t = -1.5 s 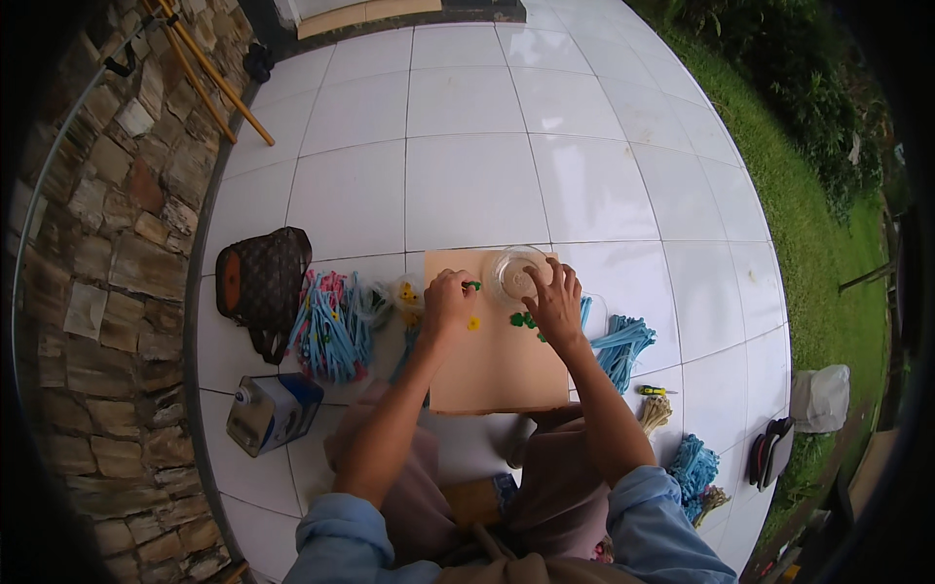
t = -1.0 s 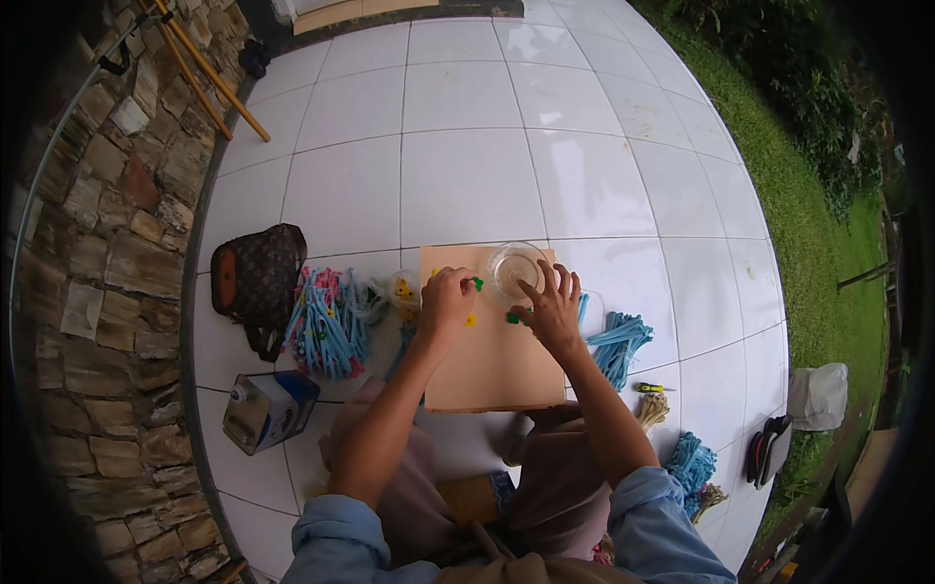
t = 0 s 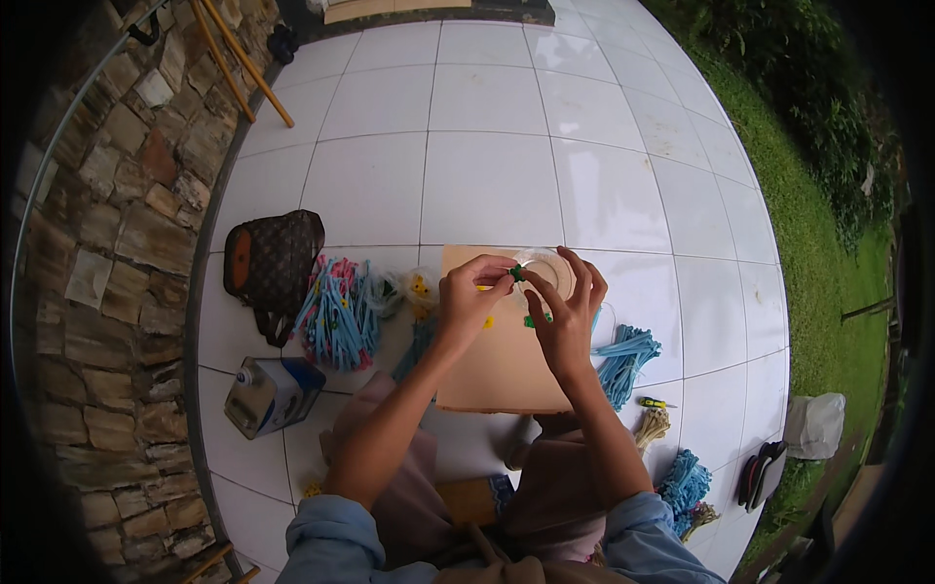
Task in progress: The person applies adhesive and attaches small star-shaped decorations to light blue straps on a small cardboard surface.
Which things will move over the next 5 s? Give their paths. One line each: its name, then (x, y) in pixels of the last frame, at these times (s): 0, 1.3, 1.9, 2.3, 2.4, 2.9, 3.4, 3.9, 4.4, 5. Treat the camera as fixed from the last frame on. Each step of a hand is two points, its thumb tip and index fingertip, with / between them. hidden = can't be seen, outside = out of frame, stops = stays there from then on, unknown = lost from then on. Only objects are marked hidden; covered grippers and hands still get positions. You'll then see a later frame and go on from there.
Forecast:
small green flower decoration: (516, 273) (472, 338) stops
small green flower decoration: hidden hidden hidden (508, 292) (507, 283) (513, 279) (518, 287) (527, 288) (527, 285) (520, 301)
left hand: (510, 277)/(512, 264) (463, 329)/(467, 324) (492, 307)/(486, 308) (503, 282)/(501, 282) (499, 278)/(497, 277) (503, 273)/(500, 272) (507, 283)/(507, 278) (514, 284)/(517, 275) (515, 282)/(520, 275) (510, 297)/(513, 294)
right hand: (534, 295)/(530, 274) (534, 324)/(528, 308) (530, 325)/(525, 305) (532, 302)/(543, 276) (533, 313)/(541, 278) (535, 318)/(537, 288) (535, 318)/(541, 296) (537, 305)/(534, 288) (539, 299)/(535, 283) (555, 294)/(554, 277)

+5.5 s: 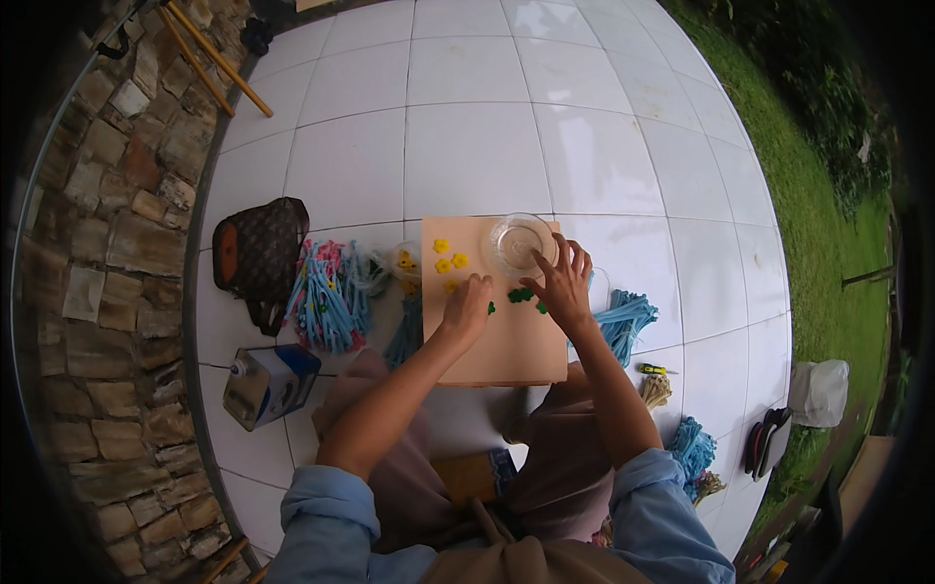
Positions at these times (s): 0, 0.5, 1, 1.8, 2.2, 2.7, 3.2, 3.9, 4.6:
small green flower decoration: (516, 295) (516, 295) (513, 289) (510, 279) (511, 254) (515, 250) (515, 253) (485, 274) (485, 274)
small green flower decoration: (526, 293) (526, 293) (526, 293) (526, 293) (526, 293) (526, 293) (526, 293) (511, 269) (495, 245)
left hand: (484, 297)/(485, 293) (491, 281)/(489, 276) (518, 296)/(512, 287) (503, 291)/(505, 285) (504, 258)/(508, 244) (506, 254)/(511, 240) (504, 254)/(506, 241) (473, 264)/(476, 260) (499, 255)/(492, 252)
right hand: (527, 281)/(536, 250) (526, 282)/(528, 264) (544, 282)/(539, 262) (531, 280)/(529, 258) (536, 268)/(529, 250) (533, 272)/(524, 252) (531, 267)/(526, 251) (518, 287)/(503, 273) (525, 268)/(540, 229)

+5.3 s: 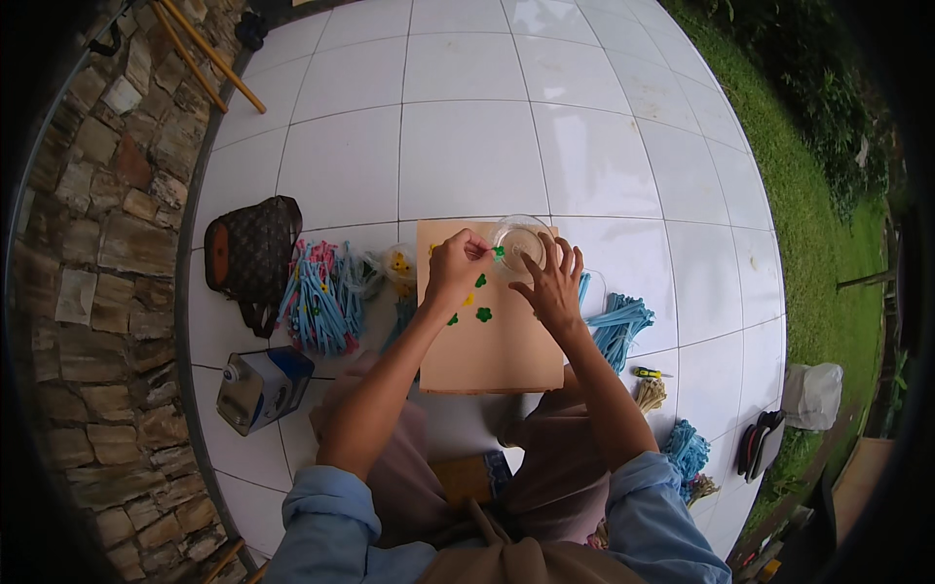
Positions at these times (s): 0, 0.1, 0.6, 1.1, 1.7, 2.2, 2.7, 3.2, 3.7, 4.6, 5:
small green flower decoration: (498, 251) (498, 253) (502, 259) (507, 256) (514, 254) (517, 254) (519, 255) (508, 305) stops
small green flower decoration: (538, 315) (538, 315) (538, 315) (538, 315) hidden hidden hidden (541, 311) (537, 288) (494, 247) (500, 251)
left hand: (492, 253)/(485, 250) (492, 253)/(485, 250) (495, 257)/(488, 255) (497, 254)/(497, 248) (504, 254)/(508, 250) (504, 256)/(510, 249) (505, 256)/(511, 250) (501, 297)/(500, 295) (531, 294)/(530, 285) (492, 250)/(488, 245) (496, 256)/(494, 250)
right hand: (515, 286)/(526, 255) (515, 286)/(525, 256) (515, 286)/(523, 262) (527, 274)/(524, 253) (529, 277)/(522, 260) (532, 270)/(529, 260) (533, 270)/(538, 259) (550, 310)/(561, 289) (544, 284)/(557, 273) (519, 286)/(530, 260) (519, 288)/(529, 262)

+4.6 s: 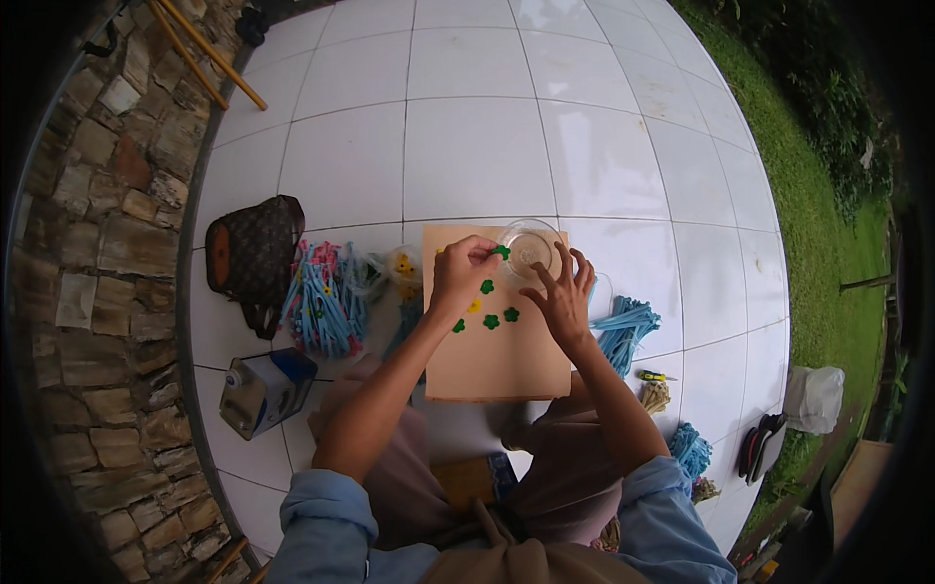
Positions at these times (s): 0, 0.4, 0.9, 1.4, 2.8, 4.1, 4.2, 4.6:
small green flower decoration: (503, 253) (509, 257) (497, 251) (502, 254) (523, 272) stops
left hand: (500, 256)/(497, 250) (505, 261)/(502, 255) (495, 255)/(491, 249) (500, 258)/(496, 251) (515, 272)/(514, 262) (516, 268)/(520, 257) stops
right hand: (527, 292)/(538, 265) (527, 294)/(538, 268) (519, 292)/(530, 255) (519, 292)/(530, 265) (534, 288)/(536, 267) (538, 286)/(538, 274) (544, 285)/(540, 271) (555, 282)/(546, 265)

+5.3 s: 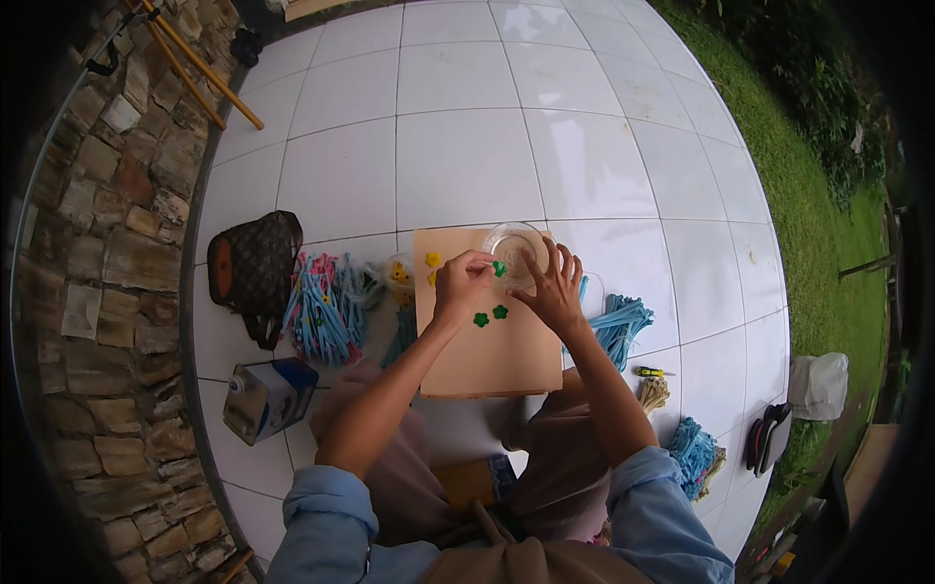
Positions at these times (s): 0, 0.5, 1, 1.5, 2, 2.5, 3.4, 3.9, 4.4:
small green flower decoration: (500, 269) (503, 265) (506, 264) (506, 269) (505, 268) (504, 266) (504, 269) (513, 267) (524, 267)
left hand: (491, 270)/(493, 259) (493, 267)/(495, 257) (498, 267)/(500, 255) (497, 269)/(499, 260) (499, 269)/(500, 261) (497, 268)/(499, 260) (501, 269)/(500, 261) (504, 266)/(507, 258) (514, 266)/(516, 258)
right hand: (510, 292)/(527, 250) (509, 294)/(528, 255) (509, 294)/(516, 273) (511, 295)/(524, 274) (538, 285)/(531, 269) (526, 292)/(514, 276) (527, 284)/(521, 268) (529, 281)/(519, 264) (546, 267)/(542, 255)

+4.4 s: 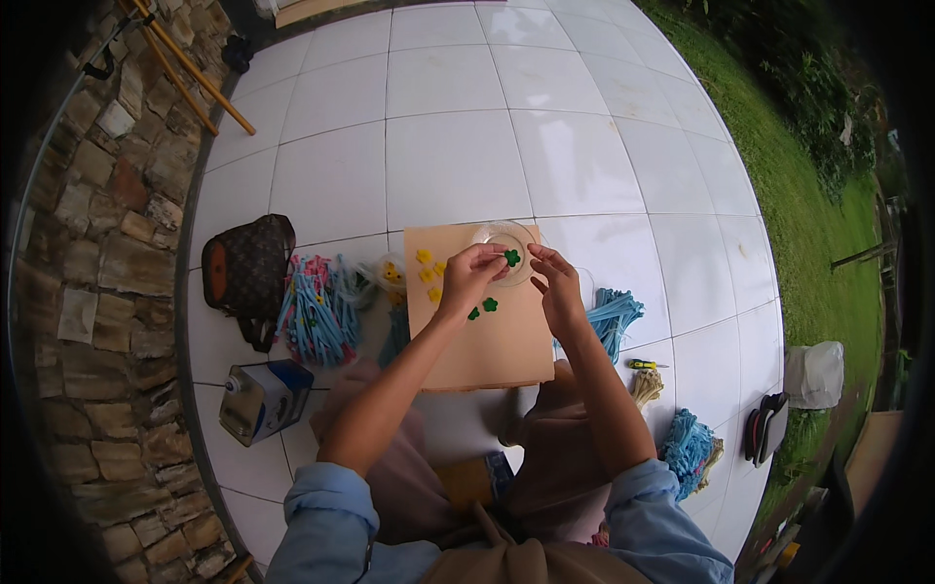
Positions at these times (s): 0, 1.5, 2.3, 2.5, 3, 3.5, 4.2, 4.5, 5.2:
small green flower decoration: (513, 257) (508, 327) (508, 327) (508, 327) hidden hidden hidden hidden hidden
pair of light blue straps: hidden hidden (395, 338) (378, 326) (341, 340) (449, 488) (519, 467) (504, 470) (415, 323)
left hand: (504, 258)/(506, 251) (350, 341)/(351, 340) (388, 341)/(389, 342) (366, 333)/(369, 334) (306, 351)/(311, 323) (450, 476)/(396, 444) (496, 479)/(478, 472) (481, 450)/(477, 439) (393, 321)/(440, 340)
right hand: (535, 259)/(531, 248) (370, 334)/(380, 332) (395, 340)/(411, 327) (387, 340)/(400, 320) (401, 374)/(416, 320) (484, 500)/(459, 477) (539, 496)/(533, 410) (567, 521)/(504, 441) (483, 272)/(452, 222)

